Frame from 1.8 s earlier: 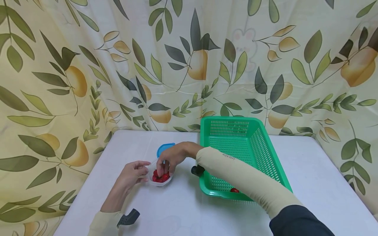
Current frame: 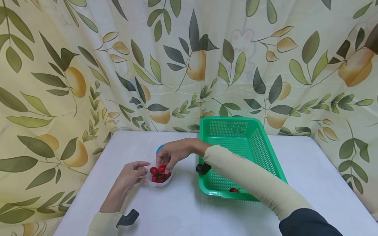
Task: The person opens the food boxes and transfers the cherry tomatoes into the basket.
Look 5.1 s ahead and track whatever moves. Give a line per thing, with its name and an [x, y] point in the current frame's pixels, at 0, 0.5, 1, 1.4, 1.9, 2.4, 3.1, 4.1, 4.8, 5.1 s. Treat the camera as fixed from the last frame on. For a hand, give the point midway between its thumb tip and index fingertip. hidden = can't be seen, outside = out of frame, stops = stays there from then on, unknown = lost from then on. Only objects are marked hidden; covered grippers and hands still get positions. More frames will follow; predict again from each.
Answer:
red cherry tomato: [162, 168] [170, 166] [179, 163] [187, 162] [195, 160] [205, 157] [217, 154] [227, 151] [230, 158] [231, 180]
right hand: [170, 170] [176, 167] [183, 165] [190, 163] [198, 162] [208, 158] [220, 155] [232, 153] stops

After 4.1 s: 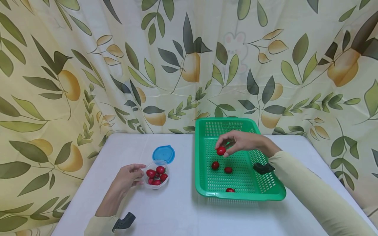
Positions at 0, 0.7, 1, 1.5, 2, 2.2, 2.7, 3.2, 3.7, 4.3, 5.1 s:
red cherry tomato: [221, 151] [223, 157] [225, 179] stops
right hand: [227, 153] [231, 152] [229, 152] [217, 152] [205, 153] [200, 154] [189, 156] [177, 161] [169, 165] [163, 170] [159, 179]

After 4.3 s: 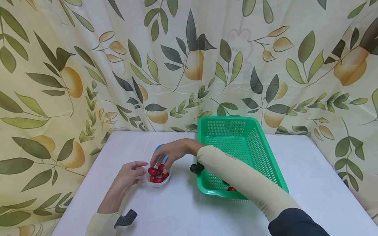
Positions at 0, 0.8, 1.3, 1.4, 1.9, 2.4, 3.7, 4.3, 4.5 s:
red cherry tomato: [152, 171] hidden hidden hidden [156, 177] [156, 175] [165, 166] [173, 163] [176, 161]
right hand: [164, 169] [161, 177] [162, 179] [161, 179] [164, 179] [163, 175] [172, 167] [178, 164] [181, 163]

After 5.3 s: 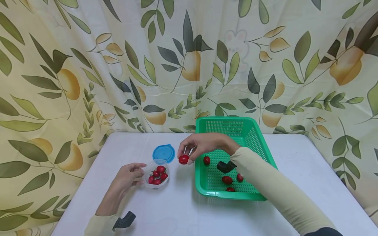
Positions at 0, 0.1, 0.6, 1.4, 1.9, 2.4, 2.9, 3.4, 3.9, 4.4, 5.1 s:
red cherry tomato: [184, 159] [185, 159] [193, 156] [210, 154] [215, 178] stops
right hand: [190, 160] [191, 160] [200, 157] [217, 155] [220, 152] [208, 154] [189, 158] [175, 164] [165, 170] [163, 171] [162, 174]

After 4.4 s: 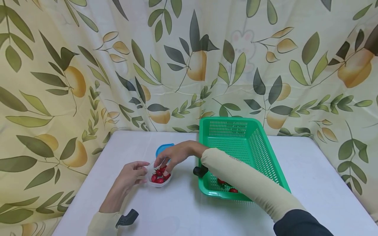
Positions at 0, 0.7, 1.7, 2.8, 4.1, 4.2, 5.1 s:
red cherry tomato: [154, 178] [154, 178] [158, 180] [159, 179] [169, 166] [171, 165] [182, 158]
right hand: [166, 170] [166, 173] [165, 181] [166, 180] [175, 167] [177, 166] [187, 159]

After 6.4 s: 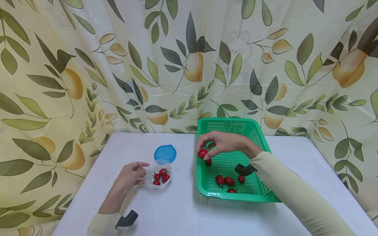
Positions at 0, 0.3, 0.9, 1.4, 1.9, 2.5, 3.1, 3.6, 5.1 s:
red cherry tomato: [203, 153] [207, 153] [216, 152] [210, 171] [210, 171] [210, 171] hidden hidden hidden
right hand: [208, 155] [212, 155] [222, 153] [222, 151] [206, 154] [185, 159] [170, 167] [164, 175] [161, 180]

